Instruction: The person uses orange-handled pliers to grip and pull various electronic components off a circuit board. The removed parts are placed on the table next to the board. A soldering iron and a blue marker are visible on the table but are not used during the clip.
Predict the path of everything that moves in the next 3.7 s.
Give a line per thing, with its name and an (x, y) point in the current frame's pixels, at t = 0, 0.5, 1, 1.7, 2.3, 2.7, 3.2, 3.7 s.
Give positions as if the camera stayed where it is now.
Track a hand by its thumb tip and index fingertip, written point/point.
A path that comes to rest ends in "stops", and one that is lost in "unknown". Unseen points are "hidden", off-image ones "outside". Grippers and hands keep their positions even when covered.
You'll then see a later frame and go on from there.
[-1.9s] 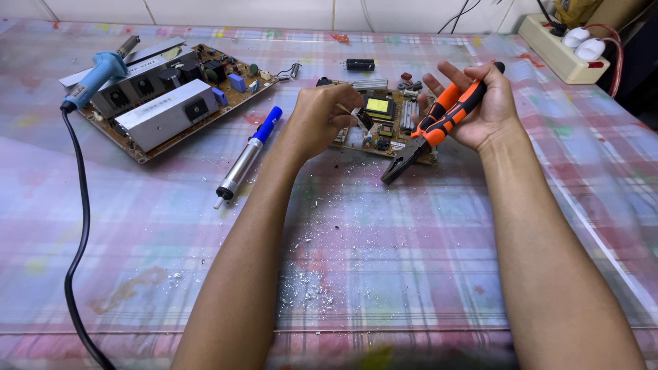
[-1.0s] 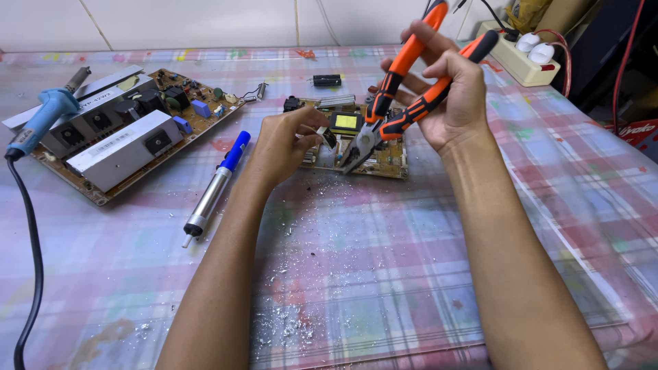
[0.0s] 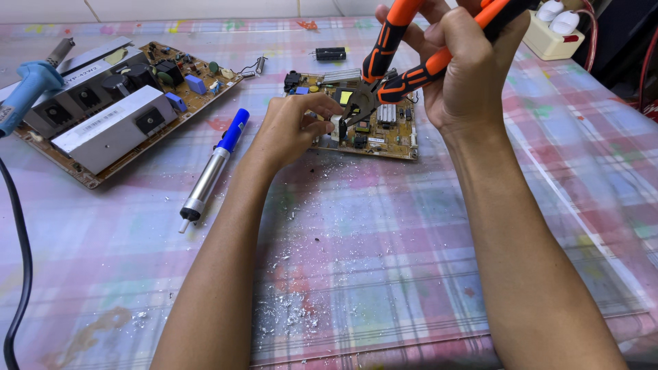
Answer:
orange-handled pliers: (386, 84) (381, 88) (378, 88) (377, 90) (399, 87) (410, 85) (421, 79) (421, 71)
small black and white component: (339, 128) (338, 130) (339, 130) (338, 131) (338, 128) (323, 104) (333, 106) (335, 104)
left hand: (327, 126)/(342, 117) (327, 129)/(340, 115) (329, 131)/(340, 118) (329, 132)/(340, 118) (331, 128)/(338, 115) (323, 114)/(332, 97) (326, 117)/(336, 99) (328, 113)/(337, 95)
right hand: (433, 35)/(467, 2) (424, 29)/(448, 19) (420, 27)/(415, 32) (417, 42)/(423, 50) (466, 22)/(476, 20) (487, 25)/(500, 21) (501, 25)/(515, 26) (517, 19)/(527, 38)

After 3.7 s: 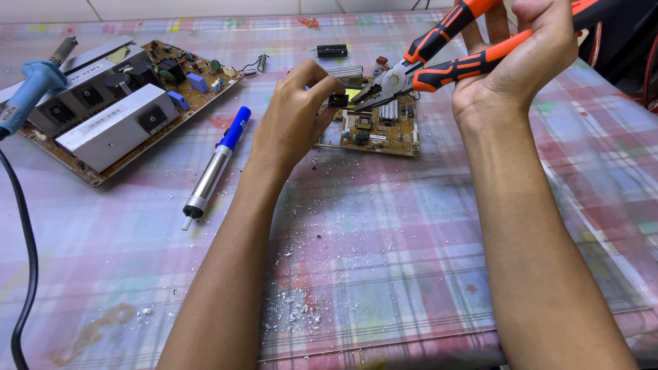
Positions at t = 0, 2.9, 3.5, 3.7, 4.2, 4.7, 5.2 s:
orange-handled pliers: (424, 67) (413, 77) (443, 66) (462, 60) (464, 55) (460, 55) (461, 50)
small black and white component: (337, 101) (360, 124) (358, 106) (363, 92) (361, 82) stops
left hand: (331, 110)/(339, 92) (356, 128)/(362, 93) (350, 109)/(366, 92) (356, 99)/(366, 79) (349, 93)/(366, 76) (343, 90)/(365, 73) (346, 83)/(362, 72)
right hand: (522, 14)/(531, 33) outside outside/(567, 33) outside/(576, 42) outside/(579, 39) outside/(573, 40) outside/(580, 26)

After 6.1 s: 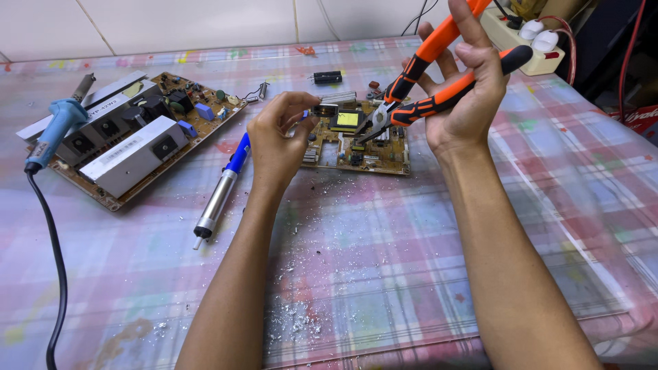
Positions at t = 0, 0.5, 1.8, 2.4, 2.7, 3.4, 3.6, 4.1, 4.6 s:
orange-handled pliers: (406, 101) (394, 108) (382, 99) (393, 83) (379, 88) (375, 99) (378, 102) (352, 85) (351, 83)
small black and white component: (326, 110) (334, 112) (318, 102) (316, 123) (321, 129) (325, 138) (328, 141) (316, 138) (314, 137)
left hand: (313, 120)/(316, 103) (319, 122)/(326, 104) (313, 118)/(305, 97) (311, 133)/(310, 119) (315, 140)/(315, 125) (324, 148)/(323, 136) (326, 151)/(327, 135) (317, 150)/(316, 128) (328, 141)/(309, 102)
right hand: (462, 56)/(454, 2) (440, 61)/(419, 11) (385, 68)/(370, 43) (435, 79)/outside (428, 84)/outside (426, 76)/(397, 24) (432, 71)/(410, 28) (377, 36)/(356, 12) (360, 26)/(346, 4)

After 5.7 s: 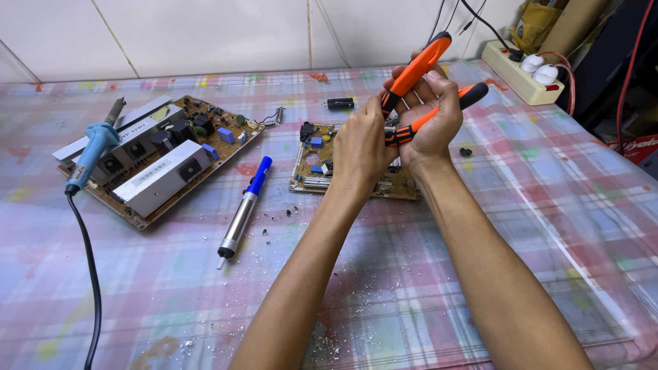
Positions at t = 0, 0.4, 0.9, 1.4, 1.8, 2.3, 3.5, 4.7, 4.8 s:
orange-handled pliers: (403, 116) (403, 116) (404, 117) (406, 118) (404, 110) (408, 106) (407, 105) (377, 104) (374, 104)
left hand: (385, 134)/(379, 117) (388, 135)/(380, 115) (399, 141)/(385, 115) (403, 141)/(388, 115) (402, 129)/(389, 86) (417, 126)/(388, 68) (409, 115)/(389, 70) (395, 115)/(369, 62) (395, 117)/(367, 63)
right hand: (430, 81)/(412, 57) (432, 80)/(414, 56) (463, 61)/(427, 42) (457, 70)/(429, 44) (427, 73)/(408, 37) (443, 53)/(412, 25) (427, 75)/(411, 43) (404, 48)/(391, 91) (401, 51)/(392, 98)

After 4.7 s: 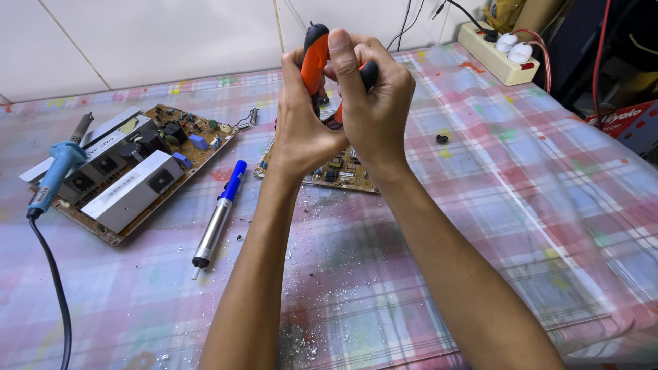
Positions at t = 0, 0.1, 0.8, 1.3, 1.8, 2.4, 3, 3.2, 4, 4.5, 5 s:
orange-handled pliers: (329, 98) (326, 98) (302, 100) (344, 110) (369, 104) (355, 116) stops
left hand: (353, 108)/(320, 55) (352, 109)/(317, 56) (247, 53)/(258, 63) (264, 69)/(286, 69) (310, 167)/(303, 161) (304, 159)/(304, 160) (304, 174)/(307, 156) (304, 169)/(308, 155) (308, 167)/(294, 163) (308, 164)/(298, 158) (300, 171)/(311, 154)
right hand: (341, 39)/(340, 83) (340, 42)/(342, 91) (298, 107)/(302, 105) (351, 87)/(316, 82) (363, 83)/(340, 67) (339, 98)/(318, 82) (339, 97)/(339, 57) (340, 97)/(341, 55) (333, 105)/(343, 60) (326, 111)/(334, 63) (341, 104)/(349, 55)

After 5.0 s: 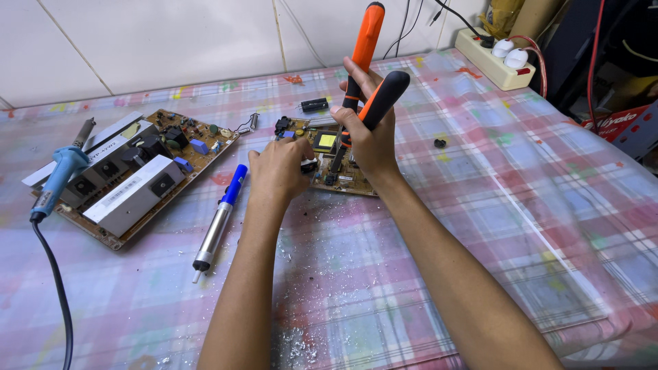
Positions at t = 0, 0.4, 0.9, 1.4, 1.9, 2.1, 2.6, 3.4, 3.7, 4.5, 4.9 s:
orange-handled pliers: (350, 118) (351, 115) (347, 112) (347, 112) (348, 109) (347, 108) (353, 105) (362, 103) (364, 100) (368, 97) (358, 98)
small black and white component: (308, 165) (304, 155) (304, 153) (304, 143) (305, 136) (307, 133) (301, 132) (302, 120) (300, 122) (299, 121) (305, 128)
left hand: (298, 177)/(309, 160) (300, 163)/(299, 151) (299, 156)/(300, 141) (301, 150)/(300, 134) (300, 144)/(297, 129) (303, 143)/(296, 127) (295, 140)/(289, 125) (291, 130)/(289, 124) (290, 130)/(284, 124) (290, 128)/(280, 122) (302, 133)/(289, 124)
right hand: (337, 111)/(345, 63) (338, 107)/(364, 44) (350, 107)/(360, 40) (355, 106)/(358, 42) (357, 110)/(371, 28) (351, 112)/(368, 28) (354, 100)/(381, 22) (367, 97)/(401, 21) (374, 86)/(404, 20) (384, 74)/(402, 23) (371, 75)/(379, 29)

